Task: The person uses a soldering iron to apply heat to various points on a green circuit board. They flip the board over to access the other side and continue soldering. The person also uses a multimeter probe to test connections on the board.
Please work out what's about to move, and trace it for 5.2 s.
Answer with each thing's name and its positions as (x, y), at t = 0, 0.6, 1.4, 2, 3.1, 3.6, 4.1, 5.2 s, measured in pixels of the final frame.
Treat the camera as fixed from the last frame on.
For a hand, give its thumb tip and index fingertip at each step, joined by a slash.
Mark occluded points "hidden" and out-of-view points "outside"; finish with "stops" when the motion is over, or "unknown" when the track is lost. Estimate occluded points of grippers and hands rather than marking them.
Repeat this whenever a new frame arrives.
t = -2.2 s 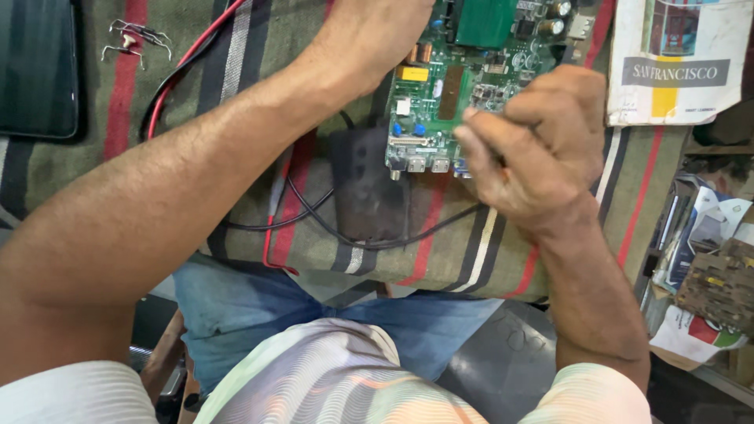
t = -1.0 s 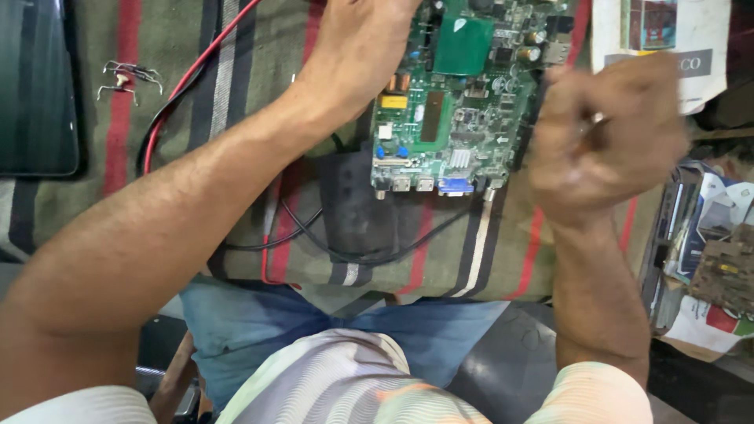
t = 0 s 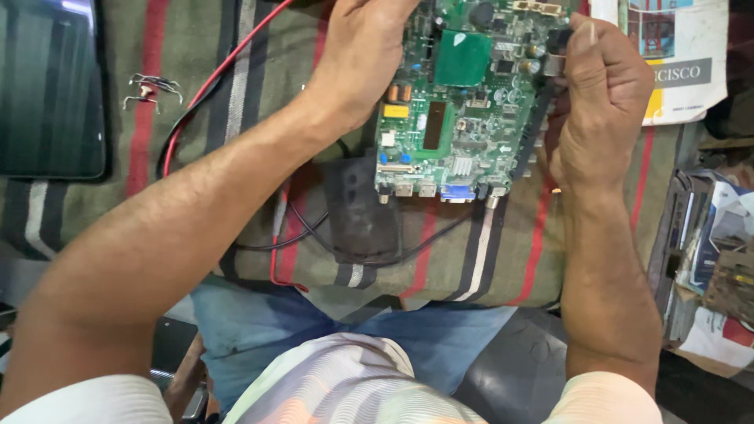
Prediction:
green circuit board: (464, 101) (468, 101) (468, 100) (477, 95) (494, 91) (491, 99) (490, 104) (488, 105)
left hand: outside/(423, 16) outside outside outside outside outside/(481, 4) outside/(482, 8) outside/(471, 11)
right hand: (584, 31)/(553, 46) (593, 37)/(554, 52) (600, 39)/(557, 75) (614, 38)/(569, 63) (638, 30)/(588, 76) (626, 37)/(584, 65) (622, 43)/(583, 53) (622, 45)/(581, 69)

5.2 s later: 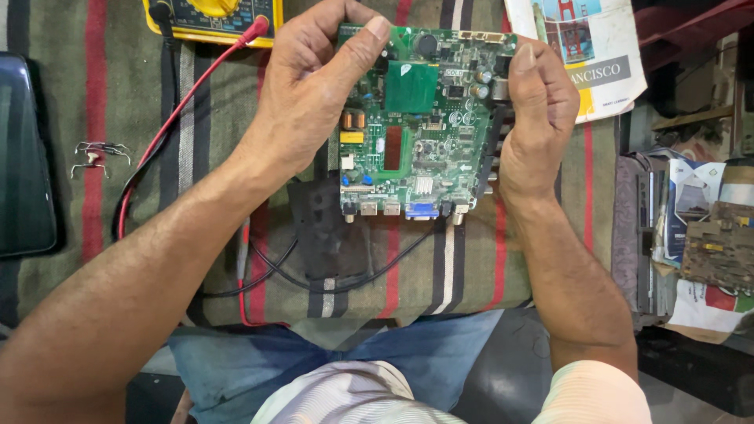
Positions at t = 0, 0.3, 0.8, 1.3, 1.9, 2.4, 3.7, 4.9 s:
green circuit board: (422, 125) (420, 124) (420, 123) (423, 118) (420, 119) (419, 117) (418, 114) (405, 102)
left hand: (379, 35)/(388, 45) (372, 36)/(394, 36) (380, 29)/(395, 44) (378, 28)/(395, 32) (379, 33)/(392, 28) (378, 24)/(391, 30) outside/(389, 23) (325, 30)/(304, 73)
right hand: (528, 57)/(501, 81) (528, 57)/(501, 83) (529, 53)/(506, 93) (528, 53)/(506, 90) (528, 49)/(499, 87) (526, 52)/(503, 88) (522, 47)/(491, 63) (498, 52)/(478, 46)

